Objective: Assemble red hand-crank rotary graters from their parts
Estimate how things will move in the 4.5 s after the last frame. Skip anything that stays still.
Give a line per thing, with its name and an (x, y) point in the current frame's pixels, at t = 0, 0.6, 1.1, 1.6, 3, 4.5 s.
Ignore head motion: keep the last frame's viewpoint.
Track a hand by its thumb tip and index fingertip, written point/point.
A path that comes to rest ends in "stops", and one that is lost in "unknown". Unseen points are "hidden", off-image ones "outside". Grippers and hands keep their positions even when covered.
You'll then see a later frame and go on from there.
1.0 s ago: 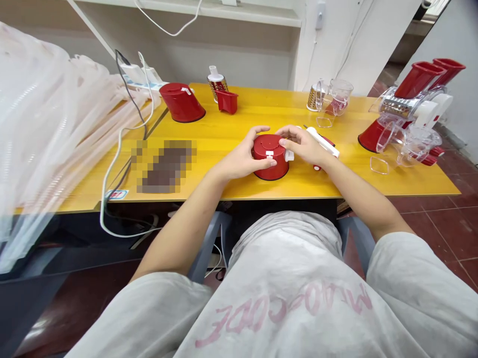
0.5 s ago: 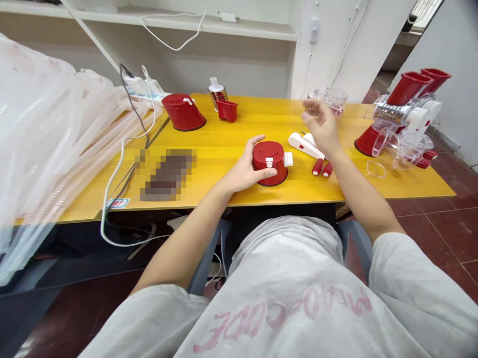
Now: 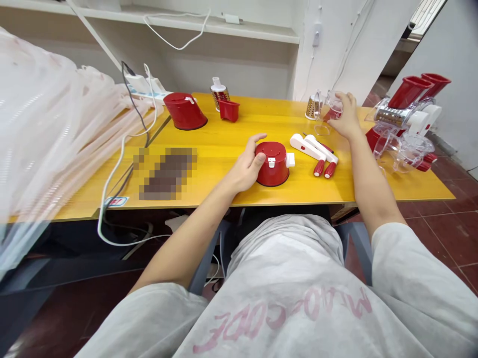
clear plastic grater housing: (329, 107) (335, 78) (305, 108) (278, 110) (267, 115) (266, 115)
left hand: (262, 153)/(266, 136) (259, 155)/(261, 130) (285, 137)/(284, 84) (265, 126)/(266, 103) (280, 168)/(273, 143) (279, 171)/(273, 143)
right hand: (322, 114)/(330, 99) (336, 78)/(315, 105) (305, 97)/(279, 121) (299, 116)/(284, 92) (270, 116)/(252, 56) (258, 108)/(261, 63)

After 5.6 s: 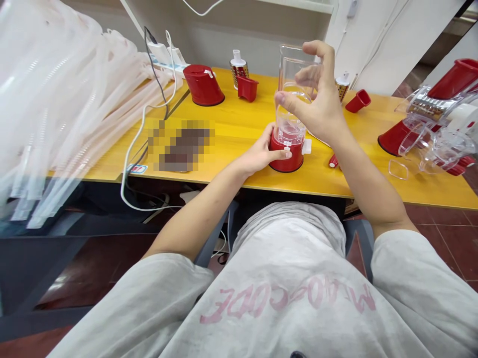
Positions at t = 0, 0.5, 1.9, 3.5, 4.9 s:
clear plastic grater housing: (296, 92) (285, 94) (292, 93) (292, 95) (299, 98)
left hand: (292, 157)/(289, 126) (293, 155)/(290, 124) (294, 155)/(290, 125) (294, 164)/(287, 126) (293, 125)/(286, 72)
right hand: (277, 102)/(295, 49) (289, 110)/(276, 39) (273, 100)/(294, 34) (288, 103)/(323, 15) (325, 95)/(305, 70)

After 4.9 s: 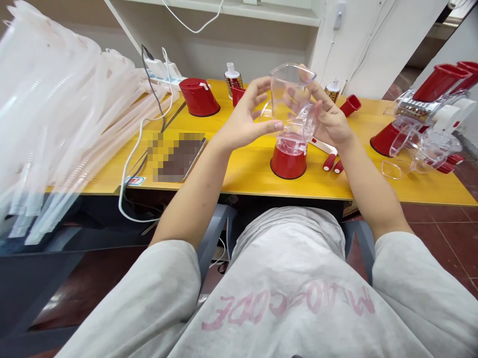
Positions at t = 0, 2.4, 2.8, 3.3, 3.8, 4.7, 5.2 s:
metal grater drum with white ends: (332, 93) (197, 42) (224, 100) (233, 111) (230, 116) (255, 126) (281, 123)
white crank handle with red grip: (338, 164) (338, 164) (335, 145) (338, 123) (347, 118) (328, 131) (329, 127)
left hand: (285, 133)/(278, 83) (175, 56)/(207, 66) (195, 103)/(227, 114) (211, 114)/(224, 123) (216, 124)/(217, 112) (230, 116)/(238, 110) (252, 124)/(271, 109)
right hand: (314, 104)/(295, 81) (325, 89)/(326, 88) (326, 143)/(329, 139) (336, 116)/(340, 119) (363, 84)/(342, 108) (318, 133)/(311, 121) (310, 133)/(309, 111)

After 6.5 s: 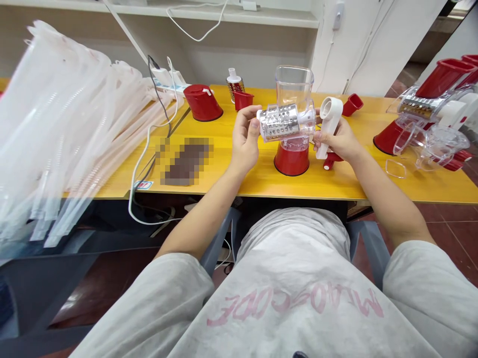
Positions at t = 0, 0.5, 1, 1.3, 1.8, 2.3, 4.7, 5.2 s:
clear plastic grater housing: (294, 107) (294, 107) (294, 107) (294, 107) (293, 107) (293, 107) (283, 110) (282, 108)
white crank handle with red grip: (329, 126) (328, 127) (327, 128) (327, 127) (341, 123) (341, 115) (331, 138) (328, 136)
right hand: (310, 135)/(310, 112) (310, 134)/(313, 114) (310, 134)/(314, 121) (309, 134)/(314, 124) (339, 106)/(338, 107) (342, 101)/(332, 111) (337, 131)/(323, 141) (332, 130)/(321, 140)

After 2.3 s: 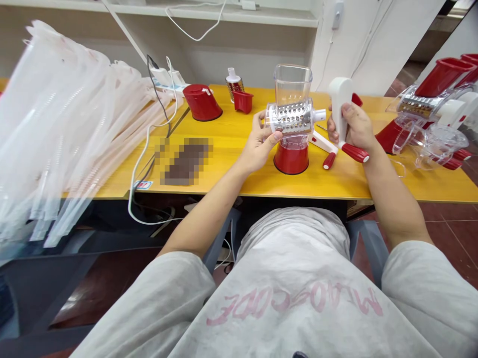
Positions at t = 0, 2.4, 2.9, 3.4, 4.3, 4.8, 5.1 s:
clear plastic grater housing: (292, 106) (282, 110) stops
metal grater drum with white ends: (290, 118) (280, 123) (281, 121) (280, 123) (272, 125) stops
white crank handle with red grip: (341, 114) (330, 137) (328, 135) (328, 137) (329, 135) (326, 134) (324, 135)
left hand: (276, 138)/(279, 141) (262, 132)/(272, 137) (261, 130)/(270, 138) (263, 136)/(267, 140) (265, 131)/(267, 128) (240, 121)/(260, 127) (248, 118)/(263, 123)
right hand: (341, 101)/(331, 110) (336, 130)/(323, 141) (331, 129)/(320, 139) (334, 133)/(320, 143) (337, 124)/(319, 145) (334, 126)/(320, 140) (331, 127)/(316, 141)

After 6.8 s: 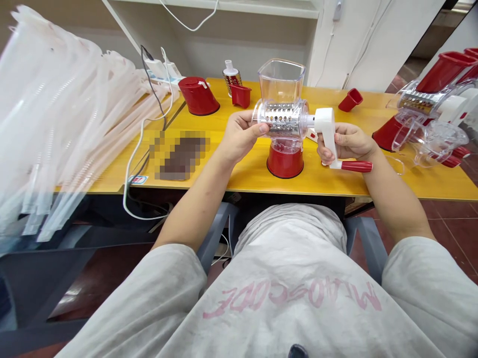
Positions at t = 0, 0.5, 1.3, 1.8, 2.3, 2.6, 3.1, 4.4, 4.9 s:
white crank handle with red grip: (329, 137) (328, 137) (330, 134) (331, 136) (334, 134) (326, 136) (323, 133) (331, 127) (329, 119)
left hand: (268, 127)/(270, 127) (270, 125)/(270, 128) (266, 125)/(267, 134) (263, 126)/(261, 139) (272, 132)/(266, 147) (273, 139)/(267, 149) (275, 141)/(270, 147) (270, 135)/(262, 146) (266, 128)/(258, 143)
right hand: (335, 135)/(320, 140) (334, 135)/(320, 141) (334, 128)/(322, 135) (334, 131)/(323, 137) (336, 131)/(325, 134) (330, 133)/(319, 142) (328, 131)/(308, 137) (335, 126)/(323, 132) (329, 126)/(331, 132)

